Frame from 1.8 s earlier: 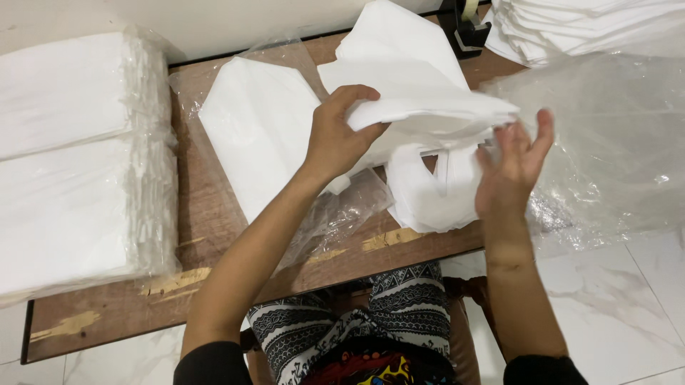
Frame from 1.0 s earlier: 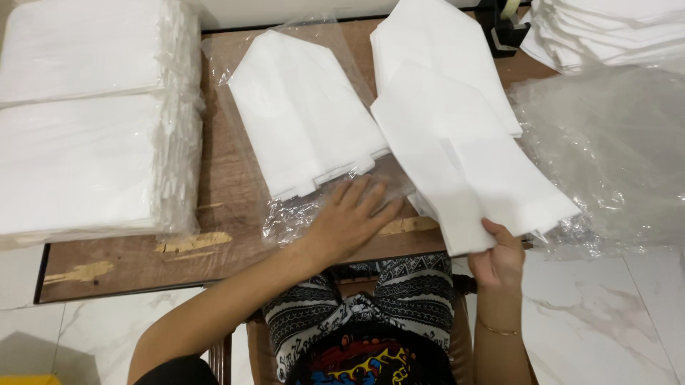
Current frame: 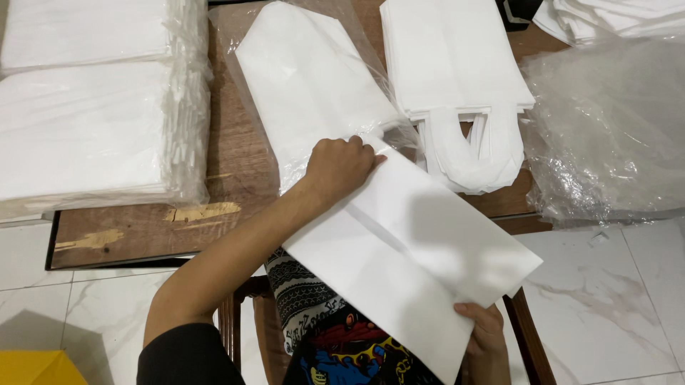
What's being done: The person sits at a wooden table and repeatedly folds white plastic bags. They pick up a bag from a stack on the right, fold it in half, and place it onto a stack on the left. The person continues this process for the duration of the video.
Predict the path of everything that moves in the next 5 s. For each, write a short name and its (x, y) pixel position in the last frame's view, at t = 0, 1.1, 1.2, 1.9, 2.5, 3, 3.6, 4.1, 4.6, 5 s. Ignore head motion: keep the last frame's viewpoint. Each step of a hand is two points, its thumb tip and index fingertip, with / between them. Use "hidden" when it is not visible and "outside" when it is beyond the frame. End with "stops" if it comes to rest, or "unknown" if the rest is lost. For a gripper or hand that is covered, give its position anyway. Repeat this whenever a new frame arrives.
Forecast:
bunch of white tote bags: (407, 244) (314, 88) (315, 86) (308, 81) (306, 78) (306, 79) (308, 78) (303, 81) stops
left hand: (380, 157)/(357, 164) (349, 174)/(351, 172) (349, 176)/(352, 172) (361, 190)/(360, 181) (349, 193)/(350, 183) (315, 191)/(285, 146) (312, 202)/(312, 170) (309, 203)/(311, 192) stops
right hand: (458, 307)/(465, 275) (342, 140)/(341, 143) (335, 123)/(316, 148) (345, 140)/(341, 150) (337, 164)/(337, 155) (364, 153)/(393, 133) (361, 154)/(387, 124) (343, 178)/(356, 160) (312, 187)/(314, 171) (310, 183)/(309, 174)

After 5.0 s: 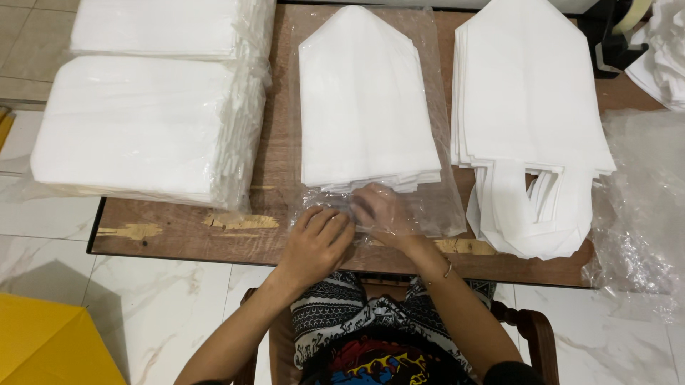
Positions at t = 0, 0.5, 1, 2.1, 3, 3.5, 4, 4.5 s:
bunch of white tote bags: (528, 88) (528, 88) (528, 88) (571, 86) (573, 171) (571, 204) (434, 309) (438, 282)
left hand: (351, 235)/(354, 227) (356, 235)/(354, 231) (492, 175)/(478, 128) (491, 175)/(503, 129) (527, 211)/(535, 204) (383, 241)/(408, 214) (388, 140)/(391, 141) (379, 184)/(380, 181)
right hand: (353, 209)/(353, 198) (349, 219)/(351, 199) (552, 148)/(570, 127) (662, 120)/outside (616, 193)/(583, 175) (581, 276)/(564, 249) outside (486, 368)/(486, 353)

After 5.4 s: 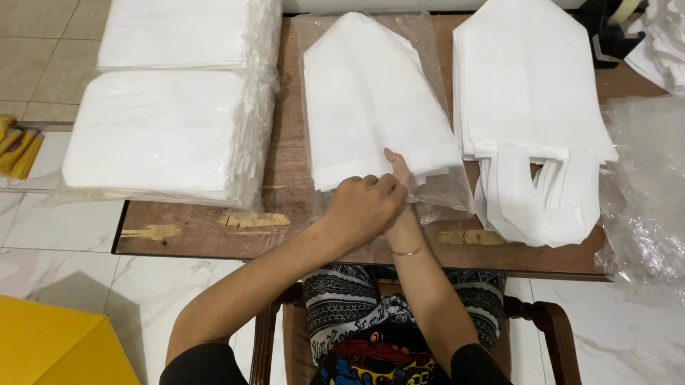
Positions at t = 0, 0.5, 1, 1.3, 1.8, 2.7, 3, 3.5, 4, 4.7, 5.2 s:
bunch of white tote bags: (530, 80) (530, 80) (530, 80) (530, 80) (530, 80) (561, 72) (584, 84) (557, 150) (551, 217) (430, 286) (432, 241)
left hand: (394, 200)/(394, 196) (388, 206)/(391, 199) (383, 213)/(386, 209) (380, 221)/(383, 215) (490, 153)/(484, 133) (517, 153)/(517, 103) (492, 109)/(534, 98) (536, 210)/(549, 199) (388, 219)/(400, 192) (410, 170)/(397, 168) (384, 185)/(401, 189)
right hand: (387, 153)/(373, 149) (400, 145)/(380, 151) (378, 184)/(378, 168) (369, 197)/(366, 181) (563, 141)/(577, 123) (649, 97)/(672, 94) outside (557, 199)/(547, 198) (590, 311)/(567, 297) (500, 361)/(494, 333) (464, 317)/(462, 297)

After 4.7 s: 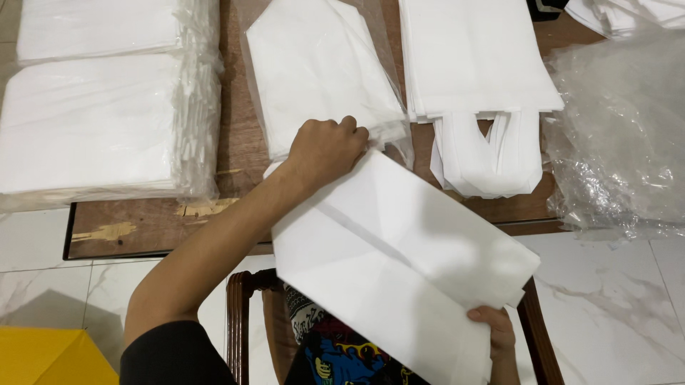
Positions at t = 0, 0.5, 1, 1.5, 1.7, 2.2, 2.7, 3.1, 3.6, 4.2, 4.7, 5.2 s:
clear plastic packing sleeve: (326, 80) (334, 96) (328, 90) (320, 86) (320, 84) (322, 93) (322, 96) (323, 95) (325, 95) (330, 90) stops
bunch of white tote bags: (401, 257) (394, 212) (337, 96) (321, 63) (320, 67) (319, 74) stops
left hand: (361, 141)/(349, 141) (335, 159)/(352, 161) (346, 174)/(352, 169) (347, 183)/(350, 175) (340, 188)/(345, 177) (338, 207)/(339, 200) (335, 202)/(336, 201) (336, 199)/(340, 192) (332, 181)/(333, 182) (344, 197)/(352, 172) (460, 102)/(443, 72) (453, 133)/(452, 101)
right hand: (473, 319)/(466, 294) (432, 281)/(429, 262) (357, 167)/(354, 160) (334, 97)/(329, 97) (347, 131)/(342, 129) (359, 202)/(353, 176) (342, 193)/(340, 177) (344, 188)/(339, 181) (348, 186)/(339, 179) (417, 184)/(417, 156) (526, 93)/(551, 79) (535, 98)/(554, 83)

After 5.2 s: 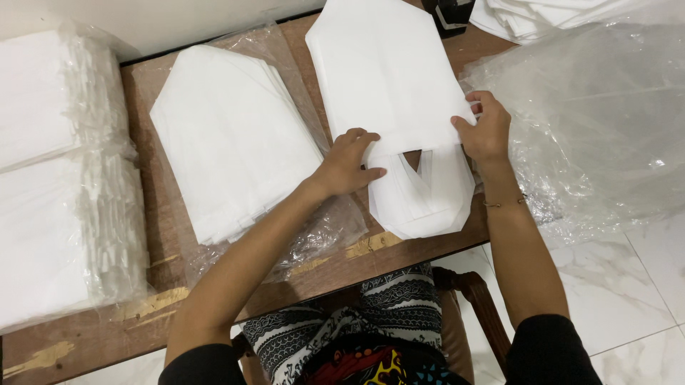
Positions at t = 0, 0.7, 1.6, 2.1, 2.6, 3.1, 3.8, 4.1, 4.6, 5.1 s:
bunch of white tote bags: (387, 77) (396, 85) (404, 94) (418, 115) (451, 121) (414, 99) (431, 167) (451, 181) (424, 290) (399, 285)
left hand: (381, 172)/(375, 138) (396, 195)/(400, 139) (364, 156)/(394, 161) (375, 171)/(390, 167) (357, 152)/(379, 137) (386, 160)/(392, 154) (393, 264)/(428, 268) (296, 270)/(309, 235) (268, 180)/(272, 182) (284, 211)/(293, 211)
right hand: (456, 117)/(470, 100) (481, 99)/(485, 87) (481, 155)/(502, 124) (491, 157)/(539, 134) (477, 197)/(523, 151) (436, 235)/(495, 179) (454, 229)/(454, 218) (481, 250)/(483, 233) (498, 368)/(490, 344) (463, 352)/(462, 324)

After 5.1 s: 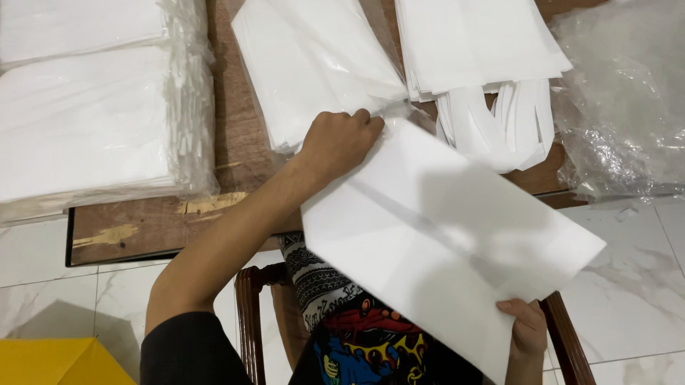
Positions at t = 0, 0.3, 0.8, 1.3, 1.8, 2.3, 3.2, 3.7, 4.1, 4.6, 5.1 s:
clear plastic packing sleeve: (319, 70) (321, 67) (318, 68) (319, 64) (314, 66) (308, 63) (306, 63) (312, 66) (313, 67) (312, 67) (307, 61)
bunch of white tote bags: (444, 235) (436, 217) (384, 207) (364, 158) (326, 84) (329, 89) (314, 49) (318, 53) (310, 52) (313, 54) (308, 49)
left hand: (353, 133)/(361, 133) (335, 143)/(350, 129) (350, 130)/(352, 111) (356, 145)/(363, 124) (341, 148)/(341, 147) (324, 148)/(330, 143) (331, 159)/(335, 153) (334, 163)/(338, 154) (332, 168)/(336, 158) (334, 170)/(338, 162) (338, 165)/(339, 166)
right hand: (503, 308)/(504, 283) (479, 291)/(471, 262) (419, 268)/(413, 247) (388, 215)/(382, 198) (342, 146)/(344, 138) (347, 152)/(353, 141) (331, 98)/(334, 98) (335, 107)/(339, 106) (345, 110)/(349, 117) (338, 117)/(345, 136) (332, 141)/(337, 121)

